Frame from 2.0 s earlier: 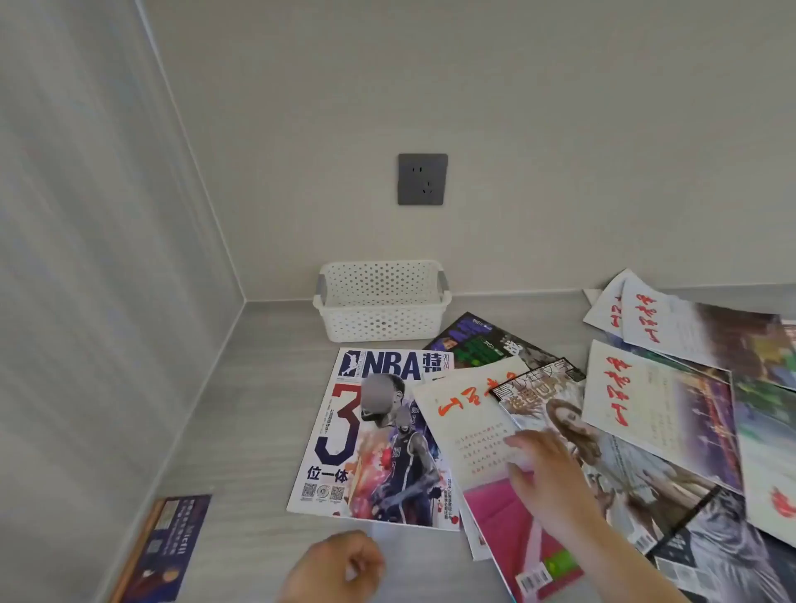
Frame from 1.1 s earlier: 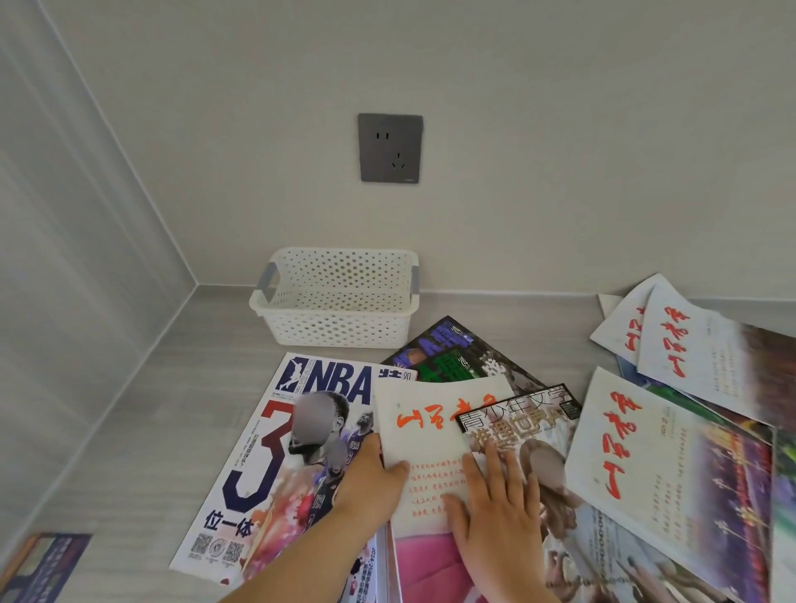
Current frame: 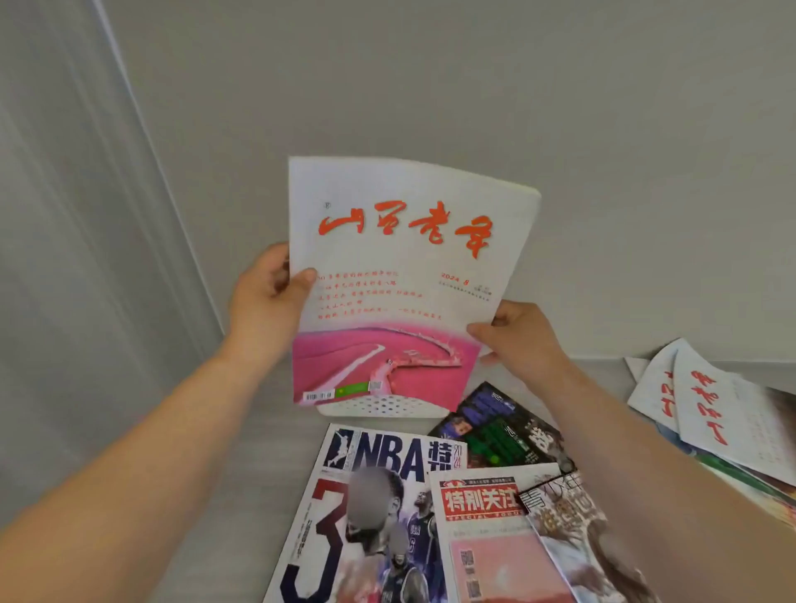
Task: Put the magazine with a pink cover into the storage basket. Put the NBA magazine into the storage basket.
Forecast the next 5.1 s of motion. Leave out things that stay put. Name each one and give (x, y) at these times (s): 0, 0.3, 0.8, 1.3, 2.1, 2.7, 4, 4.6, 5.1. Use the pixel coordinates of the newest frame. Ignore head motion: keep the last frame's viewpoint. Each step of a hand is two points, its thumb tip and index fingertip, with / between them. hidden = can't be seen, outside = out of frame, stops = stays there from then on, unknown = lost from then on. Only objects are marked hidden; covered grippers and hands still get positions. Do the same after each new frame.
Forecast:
white and pink magazine with red calligraphy: (396, 288) (390, 251) (388, 292) (387, 284) (388, 291) (388, 291) (388, 291) hidden hidden
white NBA magazine: (367, 522) (367, 522) (367, 522) (367, 522) (367, 522) (362, 567) (374, 241) (385, 280) (392, 290)
left hand: (308, 265)/(315, 242) (315, 242)/(315, 223) (329, 283)/(329, 275) (329, 281)/(323, 282) (301, 493)/(309, 477) (329, 489)/(340, 490) (300, 228)/(294, 207) (324, 276)/(326, 265) (329, 282)/(316, 269)
right hand: (469, 326)/(460, 315) (458, 283)/(452, 282) (446, 318)/(440, 320) (443, 290)/(449, 291) (435, 499)/(436, 472) (426, 563)/(443, 548) (455, 273)/(450, 272) (446, 309)/(438, 304) (446, 303)/(447, 300)

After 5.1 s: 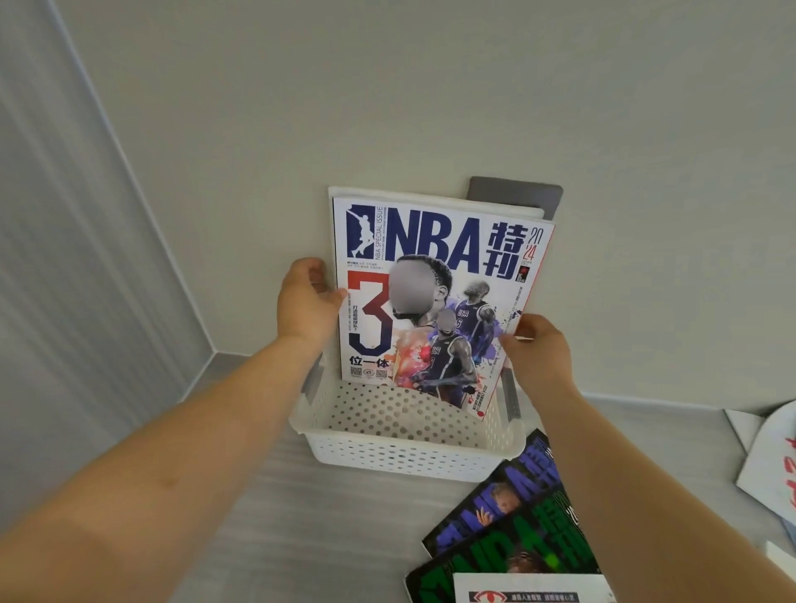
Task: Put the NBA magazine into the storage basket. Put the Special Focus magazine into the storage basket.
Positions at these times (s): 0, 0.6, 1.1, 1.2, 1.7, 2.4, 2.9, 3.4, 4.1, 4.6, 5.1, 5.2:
white NBA magazine: (429, 308) (422, 296) (436, 219) stops
Special Focus magazine with orange cover: (529, 591) (529, 591) (529, 591) (529, 591) outside (452, 567) (415, 427) (422, 258) (418, 315) (420, 307) (413, 313) (410, 321)
left hand: (341, 285)/(325, 264) (329, 297)/(336, 280) (362, 542)/(378, 507) outside outside outside (290, 532)/(324, 531) (311, 269)/(318, 254) (340, 310)/(345, 311) (332, 301)/(342, 299) (328, 315)/(315, 301) (320, 332)/(311, 318)
right hand: (502, 327)/(501, 320) (497, 329)/(503, 322) outside/(627, 563) outside outside outside (544, 556)/(546, 540) (515, 305)/(505, 293) (475, 338)/(469, 335) (472, 336)/(481, 315) (494, 347)/(491, 327) (509, 362)/(504, 340)

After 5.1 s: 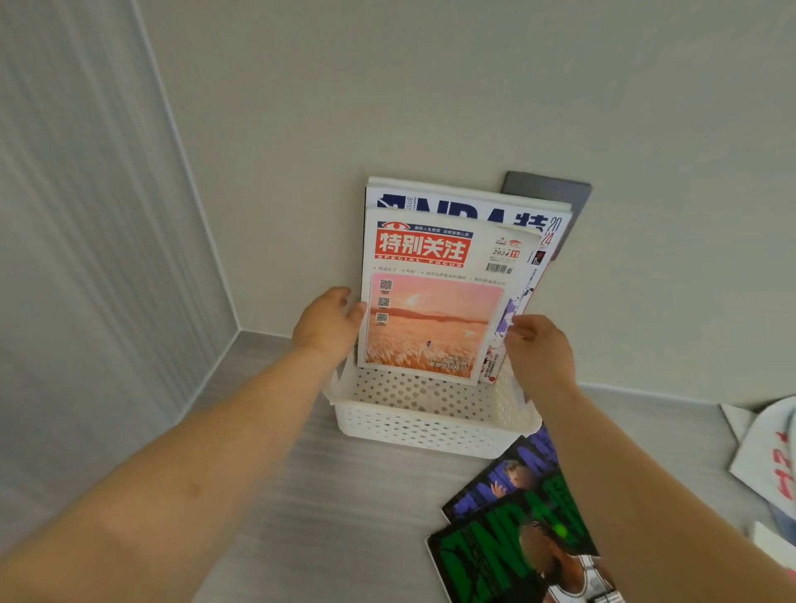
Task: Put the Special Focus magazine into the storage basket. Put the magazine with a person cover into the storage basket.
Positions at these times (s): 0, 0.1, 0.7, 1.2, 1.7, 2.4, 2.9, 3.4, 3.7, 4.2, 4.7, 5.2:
magazine with a woman on the cover: outside outside outside outside outside outside (619, 560) (502, 386) (479, 260) (433, 313) (437, 305) (436, 312)
left hand: (362, 296)/(347, 283) (356, 311)/(345, 298) outside outside/(594, 594) outside/(585, 566) outside outside (430, 366)/(460, 353) (398, 243)/(397, 266) (373, 293)/(370, 281) (363, 280)/(350, 246) (372, 331)/(357, 283)
right hand: (517, 332)/(513, 314) (532, 346)/(526, 326) outside outside outside outside outside (607, 431)/(597, 402) (561, 289)/(548, 274) (489, 325)/(483, 330) (503, 324)/(515, 281) (530, 349)/(539, 305)

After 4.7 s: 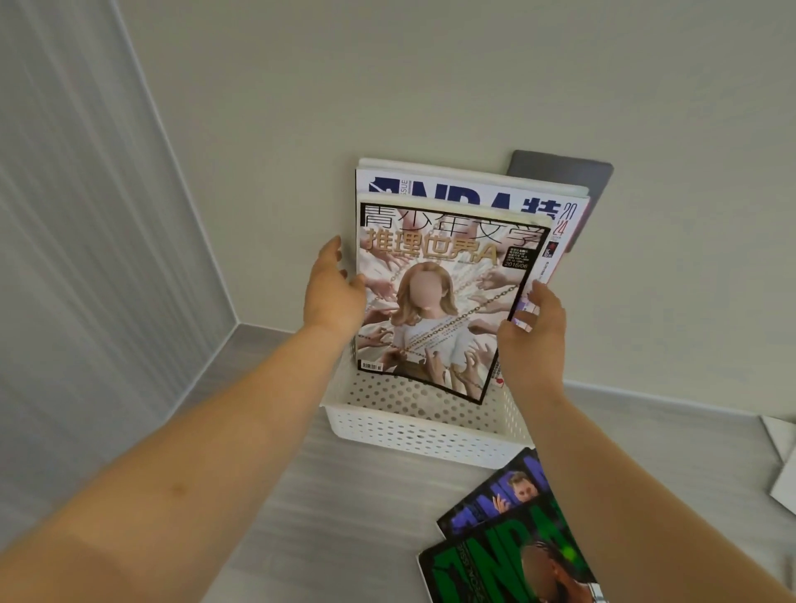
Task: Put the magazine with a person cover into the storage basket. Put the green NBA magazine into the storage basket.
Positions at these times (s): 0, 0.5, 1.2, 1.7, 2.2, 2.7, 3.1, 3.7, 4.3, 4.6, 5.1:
green NBA Celtics magazine: (516, 559) (516, 559) (516, 559) outside outside (533, 353) (462, 251) (451, 314) (441, 293) (442, 294) (456, 307)
left hand: (356, 273)/(344, 236) (361, 328)/(347, 276) outside/(441, 533) outside/(467, 579) (486, 601)/outside (399, 280)/(404, 234) (359, 110)/(361, 84) (385, 221)/(371, 192) (359, 265)/(363, 231) (366, 260)/(364, 234) (446, 557)/(448, 535)
right hand: (510, 323)/(525, 275) (538, 352)/(550, 303) outside outside outside (758, 413)/(792, 418) (576, 299)/(558, 266) (537, 333)/(526, 318) (500, 288)/(551, 276) (532, 327)/(562, 295) outside/(629, 559)

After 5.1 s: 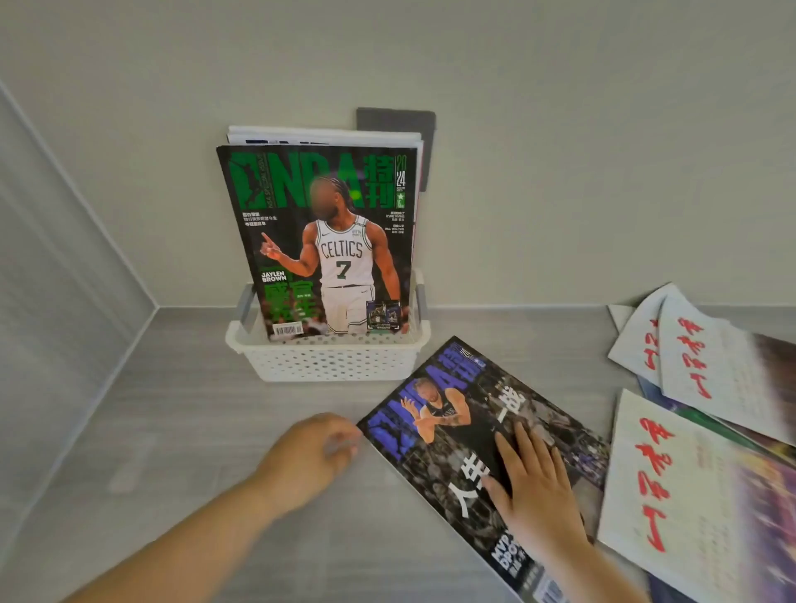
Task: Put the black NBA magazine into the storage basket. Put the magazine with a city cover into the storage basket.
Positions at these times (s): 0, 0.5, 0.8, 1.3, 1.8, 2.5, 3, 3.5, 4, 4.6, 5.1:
black NBA magazine with blue title: (488, 454) (493, 457) (485, 455) (486, 461) (395, 415) (305, 202) (327, 245) stops
magazine with a purple city night cover: (703, 504) (703, 504) (703, 504) (703, 504) (703, 504) (703, 504) (703, 504) (703, 504) (703, 504) (790, 551) (792, 539)
left hand: (352, 440)/(358, 427) (390, 420)/(386, 423) (390, 420)/(390, 421) (385, 433)/(388, 428) (278, 321)/(263, 314) (182, 108)/(160, 90) (240, 175)/(227, 165) (221, 217)/(220, 214) (387, 518)/(398, 533) (640, 564)/(607, 512) (654, 530)/(641, 508)
right hand: (501, 478)/(498, 416) (513, 485)/(500, 424) (491, 464)/(495, 448) (521, 454)/(550, 405) (491, 428)/(481, 425) (398, 232)/(385, 217) (402, 267)/(394, 265) (409, 274)/(419, 276) (583, 476)/(569, 477) outside/(753, 508) (782, 567)/(736, 558)

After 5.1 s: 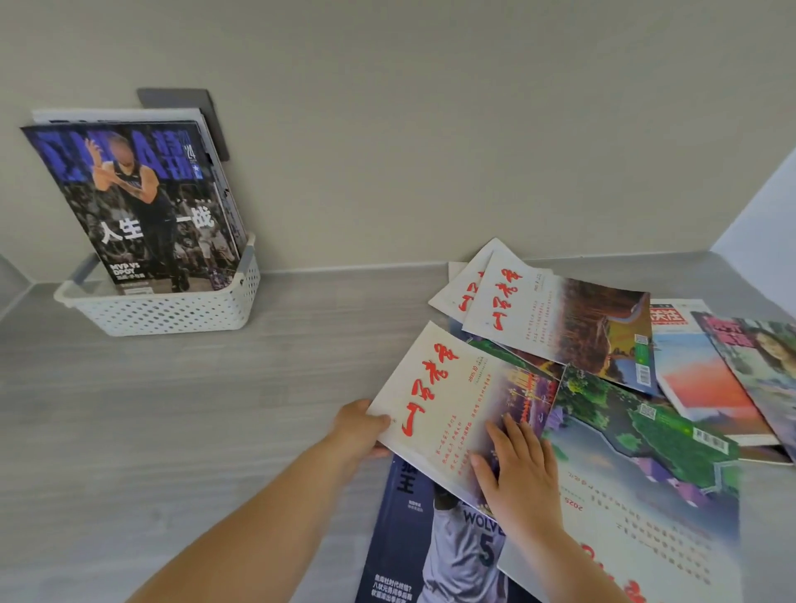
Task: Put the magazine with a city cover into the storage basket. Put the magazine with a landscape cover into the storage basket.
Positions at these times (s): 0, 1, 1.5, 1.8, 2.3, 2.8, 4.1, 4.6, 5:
magazine with a purple city night cover: (463, 410) (284, 307) (173, 197) (144, 160) (158, 197) (177, 218) (161, 214) (150, 212) (150, 212)
left hand: (385, 421)/(392, 409) (66, 244)/(40, 238) outside outside outside (34, 163)/(34, 150) (57, 179)/(73, 178) (169, 337)/(180, 328) (396, 490)/(413, 478)
right hand: (472, 438)/(481, 449) (297, 279)/(295, 257) (156, 169)/(139, 157) (142, 138)/(136, 127) (159, 171)/(153, 167) (180, 188)/(183, 188) (188, 229)/(211, 206) (355, 341)/(366, 307) (592, 518)/(613, 479)

